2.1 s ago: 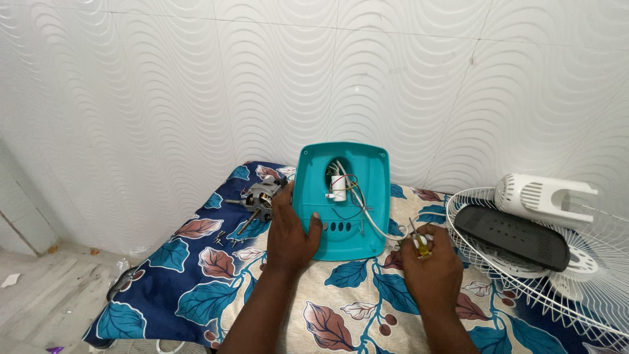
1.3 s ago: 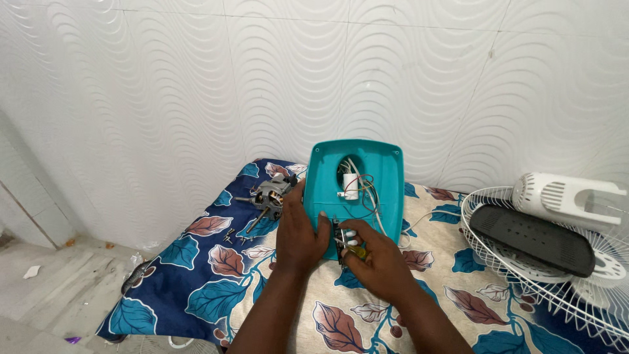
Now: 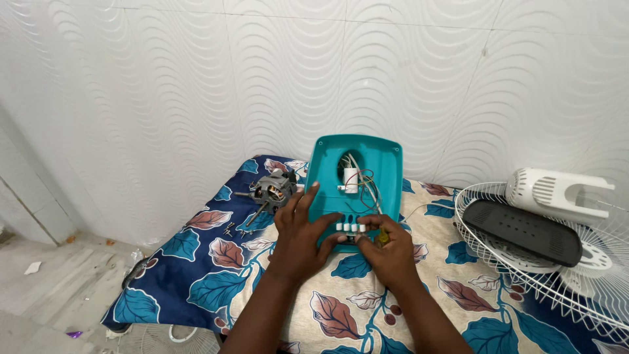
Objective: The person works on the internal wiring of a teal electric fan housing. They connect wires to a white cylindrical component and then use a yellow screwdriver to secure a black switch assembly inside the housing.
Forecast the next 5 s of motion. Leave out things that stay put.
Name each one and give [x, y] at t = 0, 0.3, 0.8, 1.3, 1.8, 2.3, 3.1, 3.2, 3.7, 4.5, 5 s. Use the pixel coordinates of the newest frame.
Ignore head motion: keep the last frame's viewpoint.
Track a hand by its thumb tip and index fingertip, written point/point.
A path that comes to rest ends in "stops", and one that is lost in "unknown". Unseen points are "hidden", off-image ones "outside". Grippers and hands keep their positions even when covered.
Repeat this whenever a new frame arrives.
yellow screwdriver: [383, 233] [388, 228] [374, 231] [370, 233] [365, 235] [366, 234] [366, 236] [366, 236] [371, 234] stops
left hand: [347, 238]/[340, 215] [355, 255]/[338, 222] [342, 236]/[333, 215] [342, 241]/[339, 217] [338, 239]/[338, 217] [337, 241]/[334, 215] [342, 243]/[332, 216] [343, 243]/[331, 216] [344, 239]/[335, 212] [328, 228]/[339, 208] [325, 228]/[337, 212]
right hand: [360, 239]/[361, 224] [362, 231]/[363, 218] [349, 240]/[357, 221] [348, 241]/[353, 219] [342, 246]/[347, 217] [345, 244]/[349, 219] [346, 242]/[349, 216] [346, 242]/[349, 215] [356, 240]/[356, 215] [355, 236]/[359, 211] [353, 238]/[356, 216]

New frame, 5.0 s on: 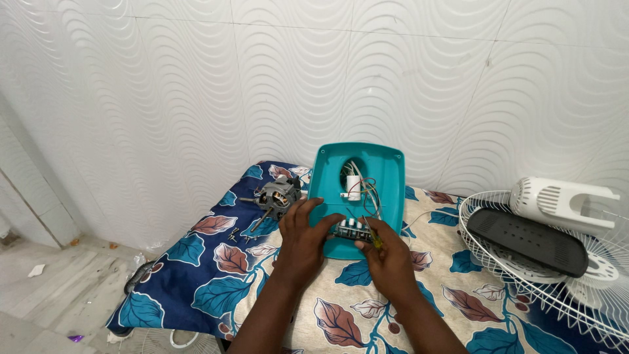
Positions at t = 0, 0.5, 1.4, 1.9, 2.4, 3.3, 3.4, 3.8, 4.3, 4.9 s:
left hand: [330, 233]/[342, 218] [330, 234]/[343, 217] [332, 235]/[338, 223] [331, 235]/[340, 218] [344, 240]/[345, 214] [340, 241]/[342, 219] [341, 240]/[341, 219] [342, 241]/[340, 216] [339, 238]/[336, 217] [337, 246]/[332, 223]
right hand: [357, 244]/[360, 222] [357, 244]/[365, 215] [357, 246]/[359, 220] [355, 246]/[362, 215] [356, 245]/[362, 220] [355, 246]/[364, 227] [355, 246]/[365, 224] [355, 244]/[363, 217] [360, 238]/[364, 232] [363, 239]/[370, 230]

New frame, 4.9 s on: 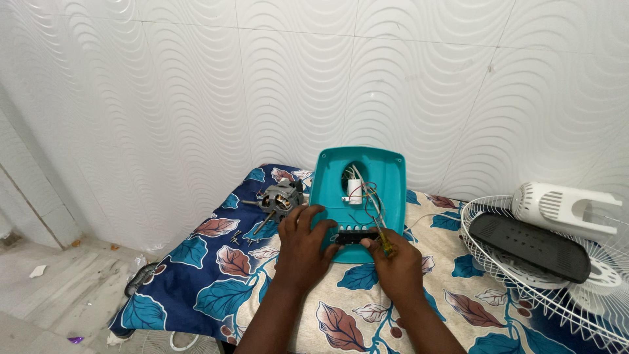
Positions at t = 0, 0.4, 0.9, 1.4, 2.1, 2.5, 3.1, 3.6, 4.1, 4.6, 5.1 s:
left hand: [339, 249]/[334, 226] [344, 248]/[334, 228] [344, 245]/[333, 230] [342, 244]/[331, 223] [342, 244]/[330, 227] [342, 244]/[330, 227] [341, 244]/[326, 229] [342, 245]/[327, 230] [253, 212]/[252, 205] [255, 240]/[252, 235] [252, 234]/[248, 231]

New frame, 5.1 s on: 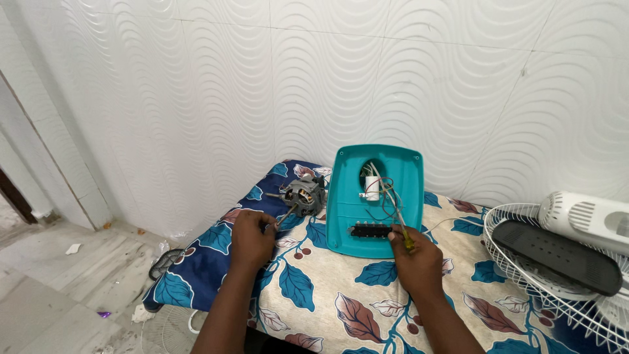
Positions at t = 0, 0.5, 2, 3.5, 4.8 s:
left hand: [275, 225]/[271, 221] [337, 230]/[337, 223] [348, 237]/[346, 234] [341, 237]/[350, 230] [352, 237]/[347, 234]

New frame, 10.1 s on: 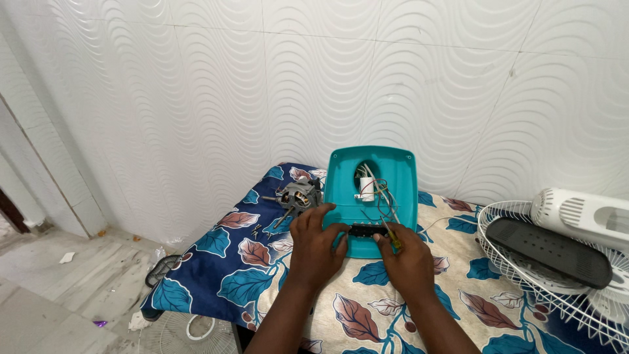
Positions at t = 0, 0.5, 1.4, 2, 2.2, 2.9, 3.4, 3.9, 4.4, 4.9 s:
teal fan housing: [371, 202] [371, 202] [371, 202] [378, 200] [382, 201] [383, 200] [364, 191] stops
yellow screwdriver: [393, 237] [393, 237] [393, 237] [403, 234] [410, 232] [400, 234] [392, 233] [376, 237] stops
black switch assembly with white buttons: [368, 230] [368, 231] [368, 230] [377, 229] [380, 228] [379, 228] [365, 217] stops
left hand: [345, 240]/[345, 229] [346, 240]/[346, 229] [346, 237]/[344, 230] [345, 238]/[343, 214] [356, 248]/[349, 218] [360, 255]/[338, 214] [348, 243]/[327, 214] stops
right hand: [377, 236]/[386, 225] [376, 236]/[386, 224] [377, 236]/[386, 225] [388, 231]/[401, 220] [390, 235]/[411, 225] [390, 236]/[403, 226] [384, 239]/[387, 219] [373, 243]/[377, 228] [373, 246]/[377, 236] [372, 246]/[376, 236]

